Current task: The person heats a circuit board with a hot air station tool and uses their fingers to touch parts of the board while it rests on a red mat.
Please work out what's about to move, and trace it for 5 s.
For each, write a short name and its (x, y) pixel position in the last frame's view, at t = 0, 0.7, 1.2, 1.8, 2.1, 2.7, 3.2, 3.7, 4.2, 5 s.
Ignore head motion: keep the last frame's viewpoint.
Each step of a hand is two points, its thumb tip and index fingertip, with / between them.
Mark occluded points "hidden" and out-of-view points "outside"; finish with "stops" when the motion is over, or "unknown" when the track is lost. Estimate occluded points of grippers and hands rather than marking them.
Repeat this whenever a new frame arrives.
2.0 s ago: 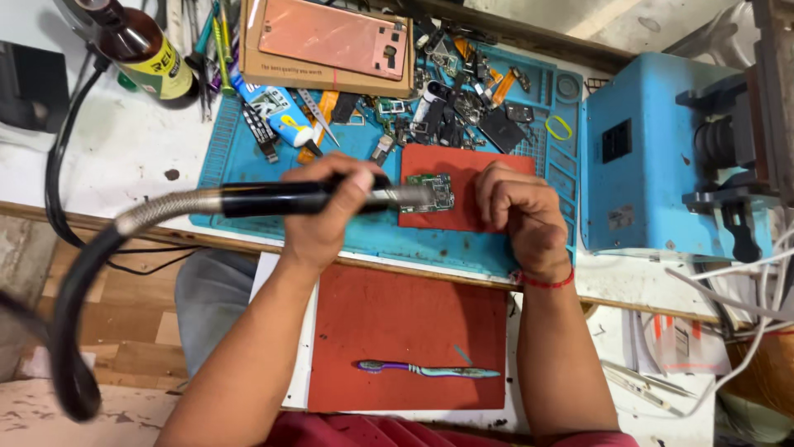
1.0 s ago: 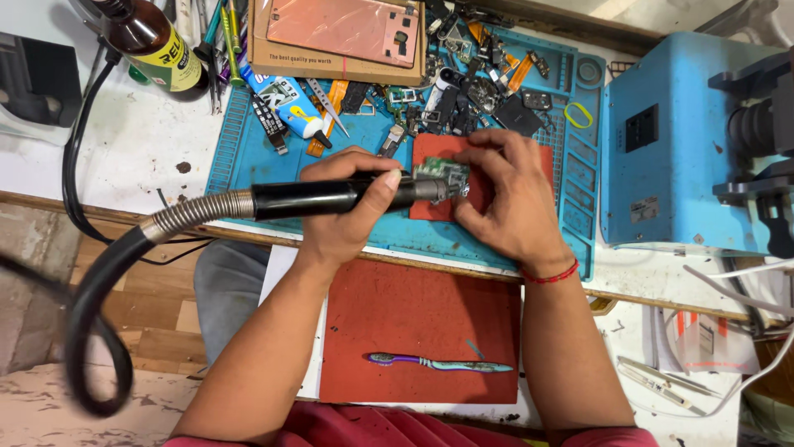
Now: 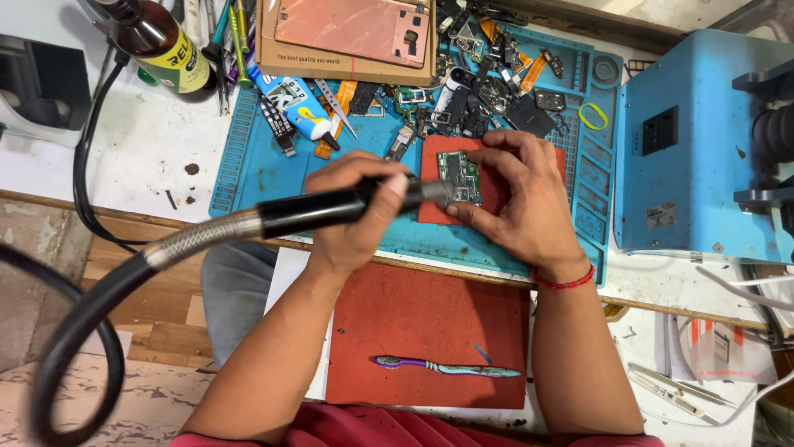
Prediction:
black hot air gun handpiece: (347, 205) (348, 202) (340, 199) (335, 194) (334, 191) (344, 195) (342, 193) (343, 192) (351, 198) (352, 205)
left hand: (395, 174)/(392, 166) (396, 175)/(395, 167) (386, 171)/(388, 168) (382, 159)/(383, 154) (385, 161)/(385, 154) (390, 170)/(390, 166) (392, 168)/(390, 161) (393, 169)/(392, 158) (399, 177)/(397, 167) (397, 176)/(395, 166)
right hand: (451, 216)/(472, 158) (454, 224)/(467, 163) (437, 225)/(468, 163) (478, 196)/(482, 150) (486, 201)/(475, 155) (490, 199)/(473, 153) (487, 205)/(470, 157) (488, 196)/(472, 154) stops

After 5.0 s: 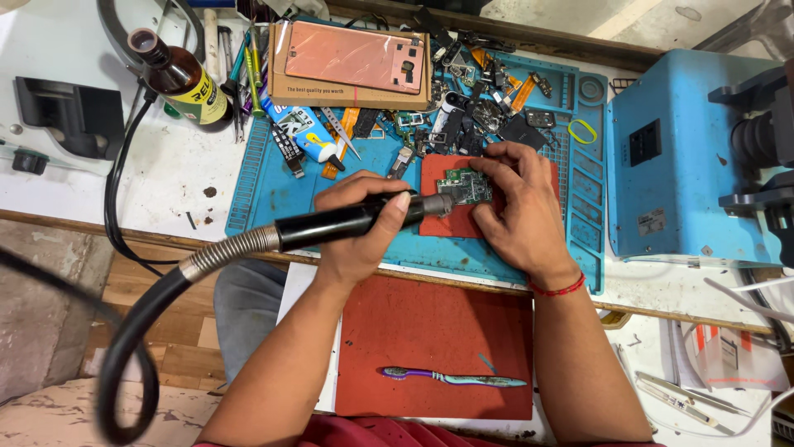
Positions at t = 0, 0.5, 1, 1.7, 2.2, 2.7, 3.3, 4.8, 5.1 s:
black hot air gun handpiece: (357, 220) (360, 221) (373, 215) (349, 211) (358, 207) (358, 209) (364, 218) (352, 208) (356, 210)
small green circuit board: (464, 187) (464, 187) (464, 189) (473, 216) (477, 221) (475, 221) (472, 223) (486, 210) (492, 211)
left hand: (398, 191)/(396, 183) (401, 193)/(399, 184) (412, 194)/(408, 187) (400, 198)/(403, 189) (407, 195)/(408, 187) (406, 195)/(407, 190) (412, 204)/(415, 198) (392, 190)/(402, 187) (398, 192)/(405, 188)
right hand: (486, 205)/(473, 165) (487, 206)/(473, 165) (469, 212)/(474, 170) (456, 250)/(502, 233) (463, 254)/(492, 197) (468, 250)/(486, 197) (458, 254)/(490, 200) (492, 238)/(492, 225) (498, 249)/(484, 236)

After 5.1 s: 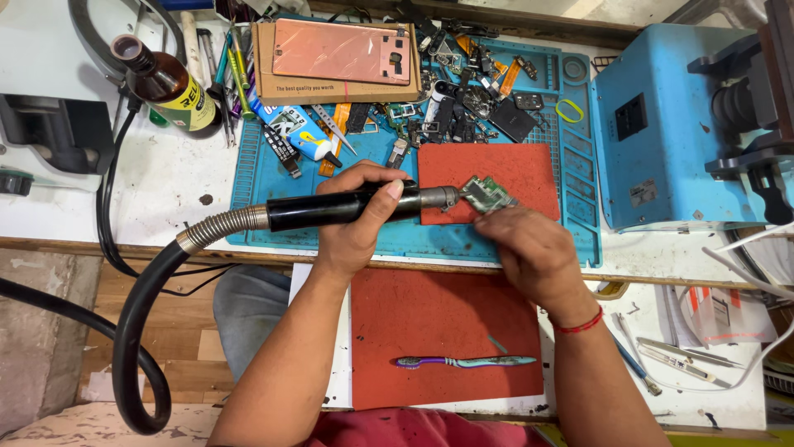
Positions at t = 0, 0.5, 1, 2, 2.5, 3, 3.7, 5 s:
black hot air gun handpiece: (357, 206) (361, 205) (357, 208) (360, 214) (360, 216) (365, 221) (343, 206) (354, 224)
small green circuit board: (489, 196) (478, 207) (478, 203) (474, 199) (475, 196) (473, 197) (468, 192) (467, 185)
left hand: (398, 185)/(403, 182) (409, 191)/(407, 186) (407, 192)/(408, 191) (402, 194)/(404, 189) (404, 195)/(403, 188) (409, 203)/(407, 192) (382, 183)/(387, 182) (398, 197)/(395, 187)
right hand: (498, 233)/(484, 221) (498, 225)/(500, 184) (487, 223)/(496, 179) (490, 215)/(499, 179) (496, 212)/(504, 178) (495, 213)/(502, 180) (479, 200)/(474, 163) (476, 210)/(472, 167)

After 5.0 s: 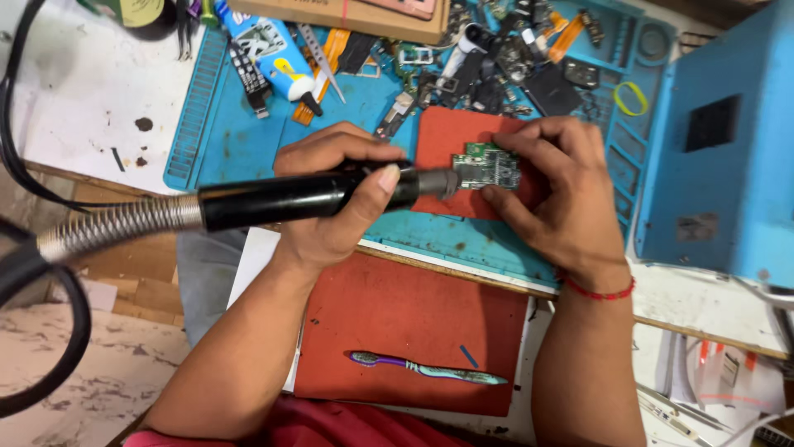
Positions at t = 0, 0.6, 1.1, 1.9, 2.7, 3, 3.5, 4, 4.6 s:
black hot air gun handpiece: (323, 195) (323, 184) (320, 184) (320, 173) (331, 184) (344, 197) (347, 189) (340, 185) (347, 190)
left hand: (385, 171)/(386, 155) (400, 166)/(393, 141) (394, 159)/(390, 141) (392, 158)/(389, 143) (401, 177)/(397, 157) (402, 177)/(404, 158) (409, 177)/(407, 151) (406, 171)/(406, 147) (408, 168)/(407, 144)

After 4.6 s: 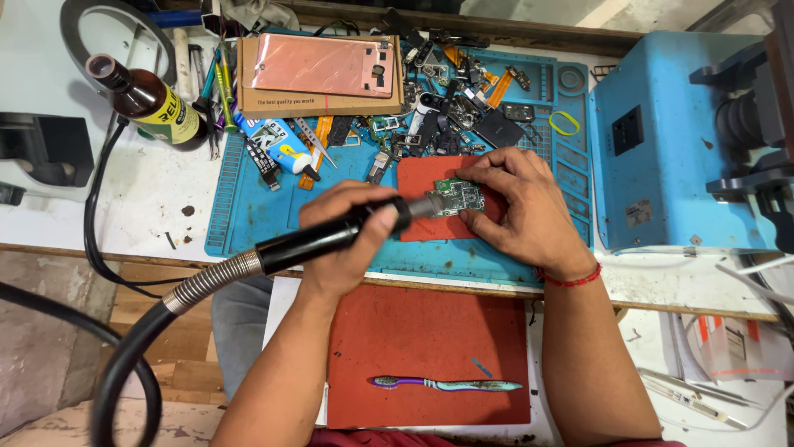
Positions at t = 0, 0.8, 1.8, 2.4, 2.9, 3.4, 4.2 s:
small green circuit board: (457, 196) (455, 213) (443, 218) stops
left hand: (386, 205)/(383, 188) (390, 212)/(390, 195) (383, 206)/(386, 191) (387, 218)/(392, 202) (388, 213)/(388, 194) (386, 209)/(386, 190) (380, 205)/(382, 189)
right hand: (468, 218)/(463, 176) (467, 237)/(480, 188) (470, 242)/(466, 192) (477, 238)/(471, 191) stops

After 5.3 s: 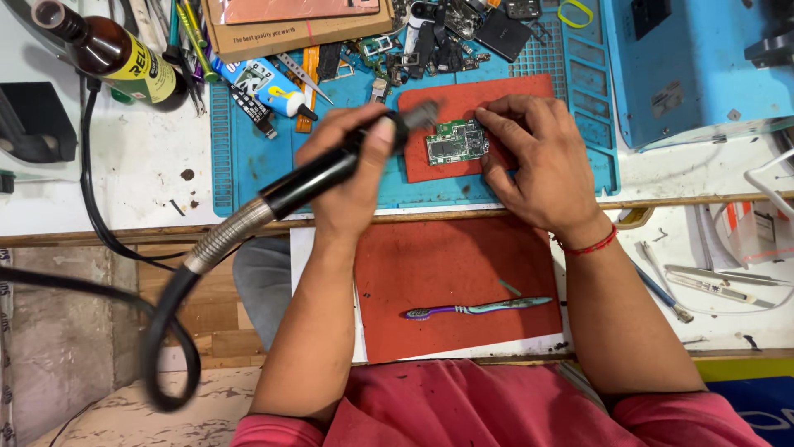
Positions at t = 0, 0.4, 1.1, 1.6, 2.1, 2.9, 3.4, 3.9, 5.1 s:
black hot air gun handpiece: (344, 159) (365, 177) (340, 163) (356, 171) (352, 168) (351, 175) (352, 180) (356, 184) (332, 165)
small green circuit board: (457, 142) (458, 140) (461, 135) (463, 139) (459, 143) (458, 145) (453, 142) (452, 131) (442, 134)
left hand: (394, 137)/(389, 117) (410, 155)/(408, 134) (390, 140)/(385, 117) (408, 146)/(401, 125) (399, 140)/(396, 121) (400, 146)/(394, 127) (400, 153)/(395, 137) (399, 155)/(396, 140) (383, 133)/(376, 122)
right hand: (491, 157)/(479, 111) (493, 157)/(480, 110) (494, 156)/(487, 110) (495, 150)/(483, 110) (493, 157)/(480, 115) (492, 154)/(479, 114) (488, 161)/(471, 114) (484, 146)/(462, 103) (476, 150)/(460, 104)

